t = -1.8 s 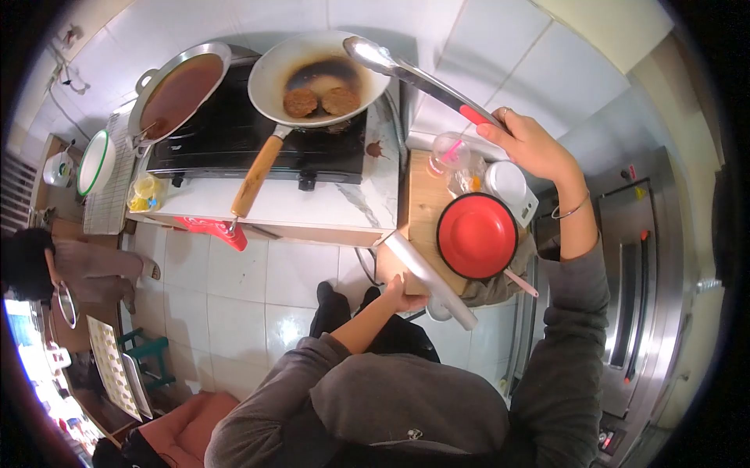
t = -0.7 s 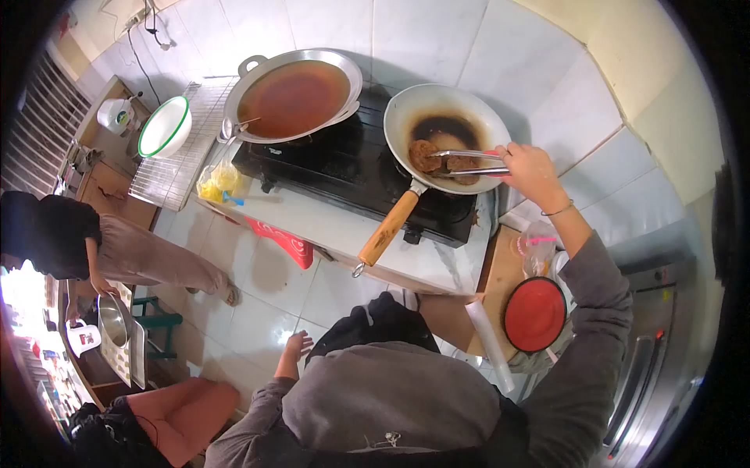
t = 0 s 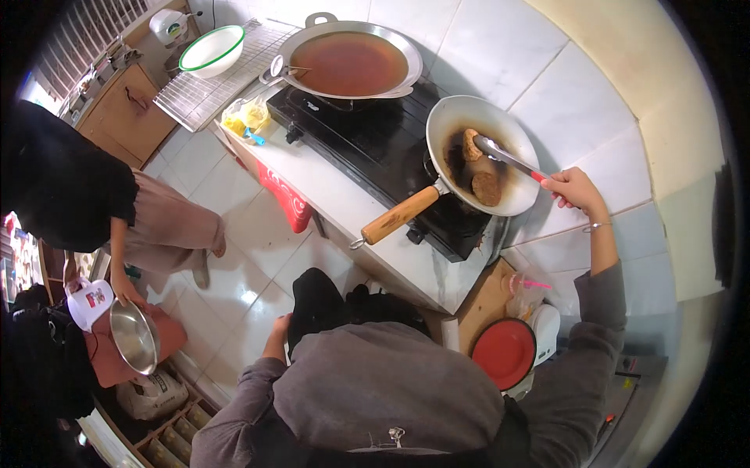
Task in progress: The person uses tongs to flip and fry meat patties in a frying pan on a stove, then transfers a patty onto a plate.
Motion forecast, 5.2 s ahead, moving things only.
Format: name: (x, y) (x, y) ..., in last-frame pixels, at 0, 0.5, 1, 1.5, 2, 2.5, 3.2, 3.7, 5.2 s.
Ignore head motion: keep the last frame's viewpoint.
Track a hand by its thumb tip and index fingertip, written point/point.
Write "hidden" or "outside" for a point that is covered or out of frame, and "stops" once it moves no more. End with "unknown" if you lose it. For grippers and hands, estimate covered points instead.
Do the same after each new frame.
metal tongs with red grips: (516, 163) (519, 186) (521, 173) (511, 188) (497, 179) (491, 183) (531, 205) (510, 203) (540, 202)
round brown meat patty: (472, 145) (456, 166) stops
round brown meat patty: (486, 188) (486, 188) (486, 188) (486, 188) (486, 188) (486, 188) (486, 188) (490, 185) (494, 171)
left hand: (293, 315)/(298, 318) (288, 309)/(291, 313) (288, 292)/(288, 296) (289, 296)/(289, 302) (287, 288)/(285, 288) (276, 271)/(275, 272) (283, 272)/(283, 272) (286, 271)/(287, 273) (291, 284)/(294, 285)
right hand: (544, 184)/(549, 188) (544, 213)/(551, 188) (540, 185)/(544, 203) (531, 188)/(532, 209) (520, 183)/(525, 217) (513, 192)/(515, 226) (544, 235)/(567, 223) (523, 231)/(534, 226) (564, 226)/(573, 208)

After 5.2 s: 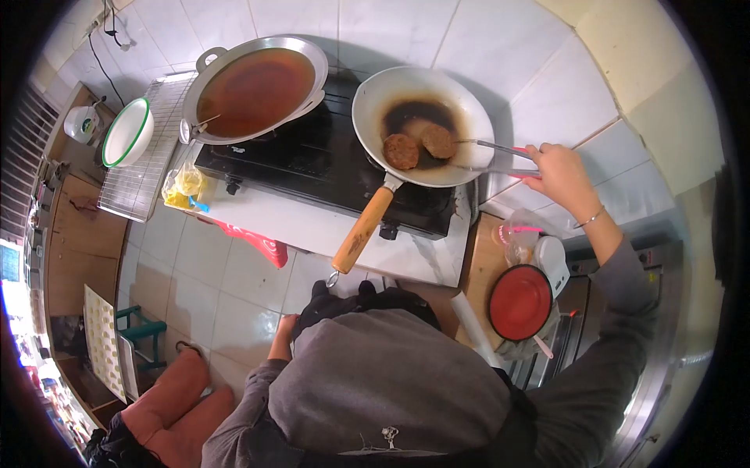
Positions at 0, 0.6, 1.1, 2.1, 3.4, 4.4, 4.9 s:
metal tongs with red grips: (499, 159) (487, 158) (500, 153) (493, 160) (504, 151) (511, 196) (516, 190)
round brown meat patty: (439, 142) (435, 138) (450, 121) (436, 159) stops
left hand: (297, 317)/(300, 316) (304, 322)/(307, 321) (307, 319)/(309, 320) (305, 320)/(306, 321) (306, 322)/(307, 325) (365, 297)/(365, 299) (355, 300)/(355, 302)
right hand: (533, 175)/(536, 153) (522, 177)/(521, 151) (529, 170)/(539, 175) (521, 181)/(521, 157) (537, 188)/(545, 155) (530, 254)/(484, 234) (542, 251)/(498, 233)

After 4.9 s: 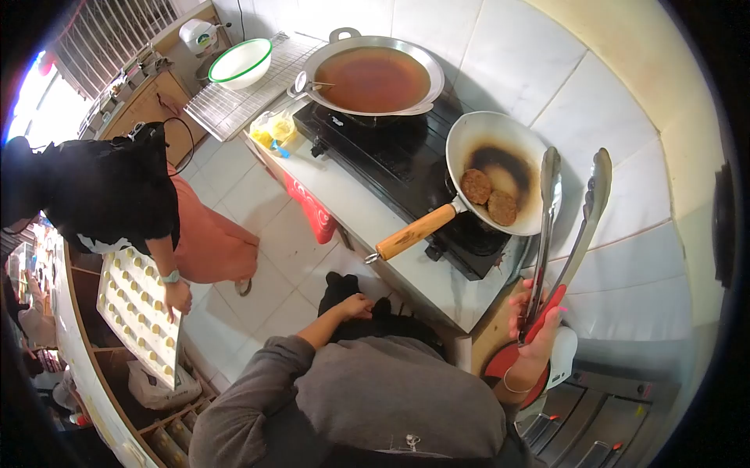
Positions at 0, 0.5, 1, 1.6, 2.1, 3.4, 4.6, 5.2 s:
metal tongs with red grips: (561, 246) (581, 256) (583, 251) (580, 226) (581, 225) (553, 216) (534, 227) (519, 211)
left hand: (373, 301)/(372, 303) (371, 299)/(371, 303) (355, 297)/(354, 300) (356, 300)/(355, 303) (356, 295)/(356, 299) (361, 290)/(360, 294) stops
right hand: (563, 308)/(531, 281) (582, 305)/(549, 281) (583, 295)/(554, 269) (579, 273)/(551, 252) (579, 272)/(553, 251) (571, 249)/(589, 218) (563, 251)/(572, 237) (547, 239)/(552, 222)

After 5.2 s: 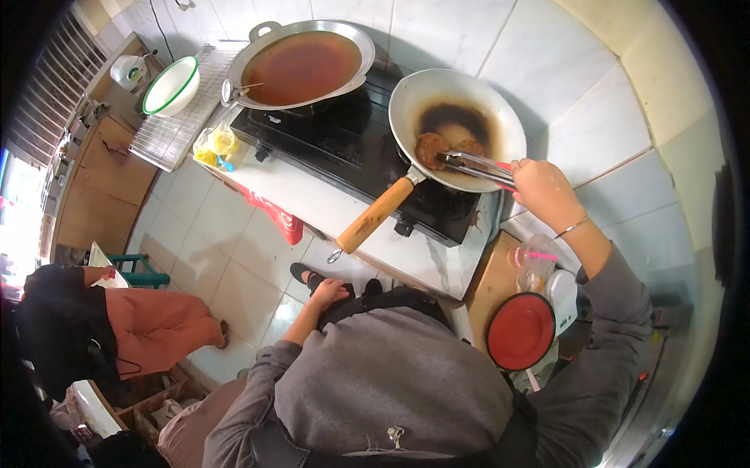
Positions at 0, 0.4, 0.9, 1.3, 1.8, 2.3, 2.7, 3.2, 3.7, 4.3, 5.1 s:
metal tongs with red grips: (482, 168) (480, 178) (477, 165) (469, 171) (462, 171) (467, 181) (470, 164) (471, 172) (475, 180) (530, 154) (538, 201)
left hand: (342, 280)/(342, 282) (342, 283)/(344, 286) (336, 276)/(337, 278) (326, 274)/(328, 278) (329, 273)/(330, 276) (327, 277)/(329, 276) (328, 281)/(328, 278) (324, 276)/(328, 280) (326, 279)/(327, 282) (322, 283)/(325, 287) (311, 288)/(315, 291)
right hand: (519, 192)/(520, 172) (520, 206)/(519, 180) (513, 195)/(516, 171) (508, 206)/(509, 179) (501, 205)/(497, 180) (507, 205)/(506, 189) (511, 205)/(509, 167) (508, 210)/(505, 175) (513, 217)/(511, 182) (537, 218)/(542, 206) (510, 260)/(512, 231)

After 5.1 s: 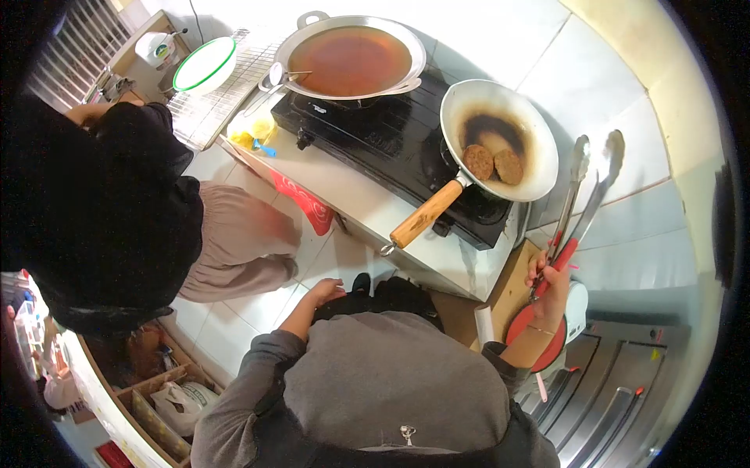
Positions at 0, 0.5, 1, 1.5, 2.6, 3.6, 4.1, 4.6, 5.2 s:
metal tongs with red grips: (575, 215) (588, 228) (583, 205) (566, 189) (543, 171) (521, 186) (521, 187) (526, 196) (537, 196)
round brown meat patty: (477, 161) (477, 161) (477, 161) (477, 161) (492, 149) (488, 173) stops
left hand: (340, 280)/(342, 284) (357, 283)/(359, 285) (381, 290)/(385, 298) (383, 293)/(384, 299) (379, 287)/(382, 291) stops
right hand: (550, 265)/(550, 239) (576, 266)/(564, 260) (572, 256)/(573, 243) (604, 207)/(599, 178) (578, 199)/(576, 191) (556, 209)/(558, 189) (557, 208)/(555, 192) (561, 222)/(561, 204) (558, 215)/(558, 198)

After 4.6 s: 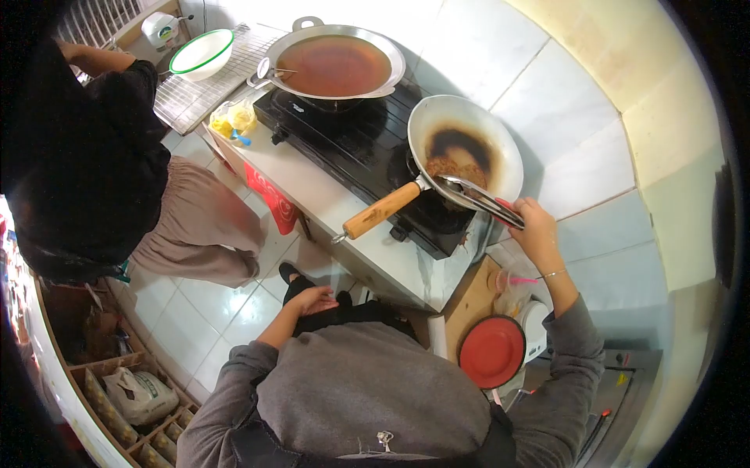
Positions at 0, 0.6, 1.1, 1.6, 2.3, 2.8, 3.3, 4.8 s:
metal tongs with red grips: (482, 200) (493, 201) (507, 202) (517, 193) (515, 206) (524, 196) (510, 193) (534, 189)
round brown meat patty: (472, 181) (473, 181) (473, 180) (473, 182) (471, 190) (474, 192) (477, 181) (496, 166)
right hand: (517, 227)/(517, 209) (514, 220)/(515, 203) (534, 234)/(538, 214) (542, 221)/(546, 204) (548, 225)/(546, 210) (558, 219)/(556, 194) (534, 202)/(532, 198) (553, 217)/(562, 213)

